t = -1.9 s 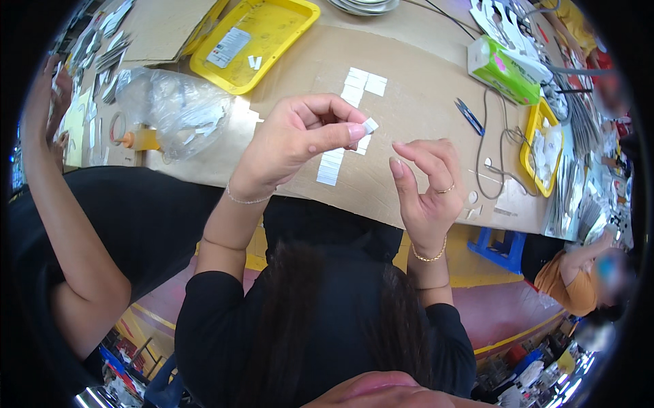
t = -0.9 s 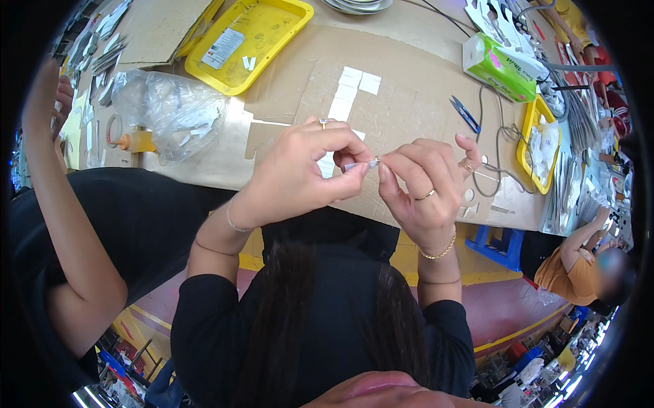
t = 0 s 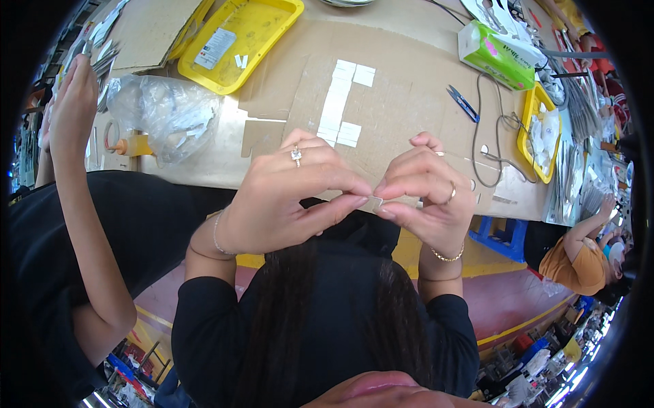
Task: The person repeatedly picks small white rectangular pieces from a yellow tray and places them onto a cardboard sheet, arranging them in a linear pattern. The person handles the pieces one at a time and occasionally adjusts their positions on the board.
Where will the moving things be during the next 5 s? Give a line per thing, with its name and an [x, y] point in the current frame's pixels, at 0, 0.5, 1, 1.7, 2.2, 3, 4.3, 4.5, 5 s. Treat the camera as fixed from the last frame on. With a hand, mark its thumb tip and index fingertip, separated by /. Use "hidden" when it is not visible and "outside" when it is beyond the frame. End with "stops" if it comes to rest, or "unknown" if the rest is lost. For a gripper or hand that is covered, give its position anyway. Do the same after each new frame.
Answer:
small white rectangular piece: [372, 204] [372, 222] [373, 228] [373, 183] [251, 44] [221, 65] hidden hidden hidden
small white rectangular piece: [352, 126] [352, 126] [352, 126] [352, 126] [352, 126] [352, 126] [363, 138] [371, 164] [372, 188]
left hand: [355, 200]/[361, 191] [352, 220]/[359, 214] [355, 230]/[362, 221] [361, 188]/[354, 185] [249, 60]/[249, 57] [348, 132]/[347, 123] [355, 140]/[356, 132] [364, 163]/[364, 156] [367, 191]/[372, 182]
right hand: [369, 206]/[378, 196] [365, 219]/[377, 218] [367, 225]/[378, 225] [394, 210]/[395, 175] [403, 177]/[400, 181] [367, 178]/[372, 164] [367, 171]/[369, 161] [379, 169]/[375, 166] [373, 202]/[376, 189]

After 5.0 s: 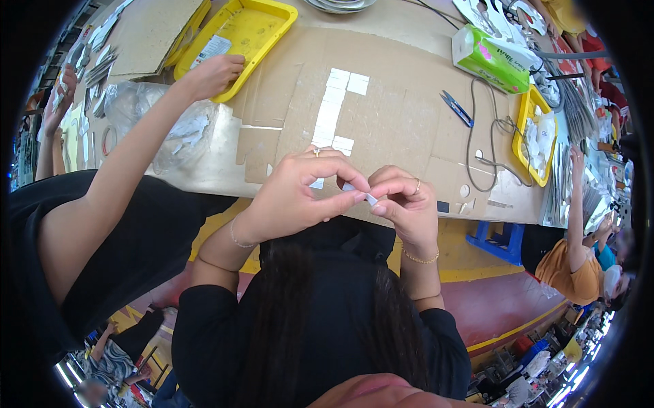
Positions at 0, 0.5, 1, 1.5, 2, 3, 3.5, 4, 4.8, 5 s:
small white rectangular piece: [363, 196] [365, 219] [365, 224] [355, 214] [358, 194] [236, 62] stops
small white rectangular piece: [345, 141] [345, 141] [345, 141] [345, 141] [345, 141] [345, 141] [347, 142] [358, 139] [370, 190] [368, 192]
left hand: [358, 199]/[363, 190] [348, 222]/[360, 215] [344, 226]/[363, 221] [344, 218]/[349, 206] [349, 194]/[339, 196] [336, 140]/[336, 131] [339, 142]/[337, 138] [349, 143]/[343, 137] [362, 194]/[366, 171] [358, 197]/[366, 176]
right hand: [365, 210]/[368, 196] [356, 226]/[371, 216] [355, 229]/[372, 220] [358, 227]/[374, 218] [387, 195]/[379, 195] [368, 183]/[368, 187] [362, 182]/[365, 175] [364, 173]/[368, 160] [369, 205]/[371, 192] [362, 205]/[369, 193]

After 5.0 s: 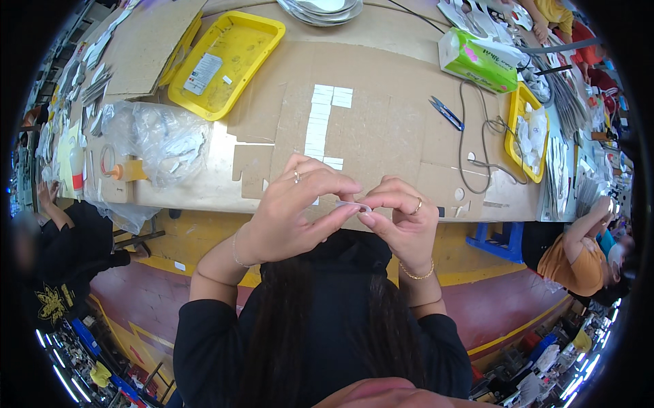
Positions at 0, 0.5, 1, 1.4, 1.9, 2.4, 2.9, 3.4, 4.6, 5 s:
small white rectangular piece: [357, 204] [356, 213] [355, 215] [351, 217] [352, 211] [352, 205] [233, 73] [224, 86] stops
left hand: [349, 208]/[356, 188] [340, 217]/[353, 200] [339, 220]/[350, 204] [338, 222]/[351, 208] [338, 214]/[337, 180] [339, 210]/[339, 174] [230, 84]/[231, 78] [229, 89]/[224, 85] [331, 167]/[323, 158] [328, 162]/[324, 159]
right hand: [354, 216]/[360, 204] [348, 218]/[359, 211] [348, 223]/[361, 215] [349, 225]/[364, 221] [368, 218]/[367, 203] [359, 207]/[364, 207] [374, 184]/[376, 180] [363, 179]/[364, 176] [357, 201]/[362, 170] [356, 201]/[362, 169]

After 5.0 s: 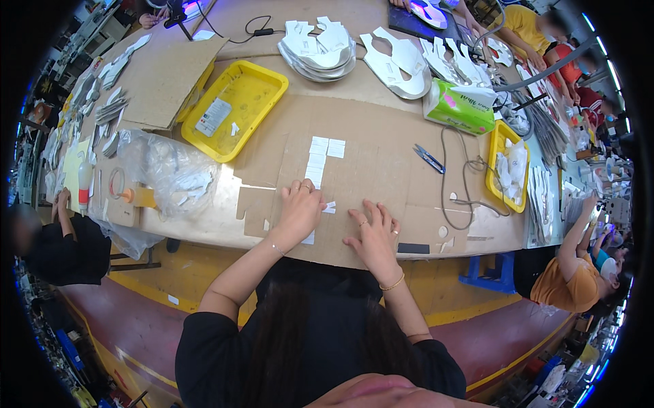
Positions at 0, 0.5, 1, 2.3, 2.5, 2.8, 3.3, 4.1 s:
small white rectangular piece: [330, 205] [337, 207] [350, 216] [349, 247] [347, 250] [347, 251] [346, 250] [226, 135]
left hand: [323, 207]/[319, 203] [331, 213]/[327, 210] [341, 216]/[344, 209] [334, 249]/[343, 241] [332, 251]/[341, 242] [335, 252]/[341, 241] [331, 248]/[336, 235] [218, 125]/[214, 120]
right hand: [348, 242]/[353, 212] [349, 239]/[356, 212] [358, 212]/[349, 209] [341, 253]/[350, 246] [340, 255]/[350, 249] [340, 256]/[352, 250] [344, 262]/[356, 251] [363, 229]/[365, 228]

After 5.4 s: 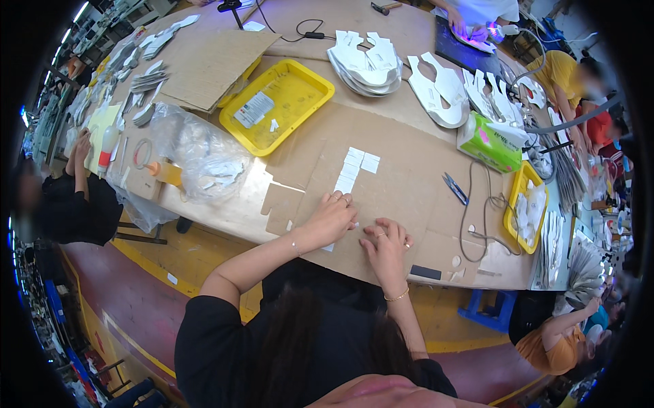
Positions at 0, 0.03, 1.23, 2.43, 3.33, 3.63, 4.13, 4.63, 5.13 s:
small white rectangular piece: [355, 224] [355, 225] [371, 248] [362, 269] [296, 138] [263, 121] stops
left hand: [352, 226]/[350, 220] [353, 227]/[350, 222] [359, 250]/[364, 243] [353, 271]/[360, 264] [284, 145]/[280, 145] [242, 114]/[239, 109] [368, 154]/[368, 148] stops
right hand: [364, 241]/[369, 232] [364, 242]/[369, 233] [367, 258]/[371, 249] [359, 278]/[375, 271] [373, 252]/[375, 249] [379, 243]/[379, 242] [363, 245]/[368, 227] stops

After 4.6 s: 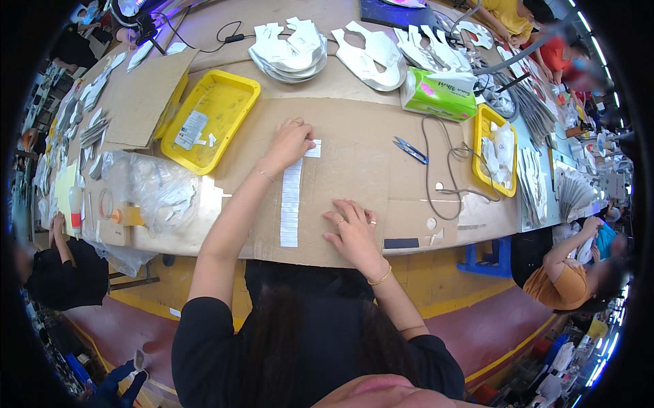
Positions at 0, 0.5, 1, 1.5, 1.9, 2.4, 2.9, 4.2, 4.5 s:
small white rectangular piece: [314, 153] [314, 153] [314, 153] [314, 153] [314, 153] [315, 152] [317, 152] [320, 203] [314, 215]
left hand: [312, 144]/[309, 139] [312, 144]/[308, 138] [312, 144]/[308, 141] [310, 143]/[308, 141] [310, 142]/[309, 140] [315, 160]/[313, 147] [315, 157]/[308, 151] [313, 200]/[317, 195] [315, 212]/[319, 203]
right hand: [329, 235]/[329, 216] [330, 236]/[329, 216] [327, 235]/[329, 215] [327, 235]/[328, 215] [327, 235]/[327, 215] [328, 236]/[328, 214] [329, 235]/[329, 214] [341, 207]/[332, 208] [340, 215]/[329, 217]

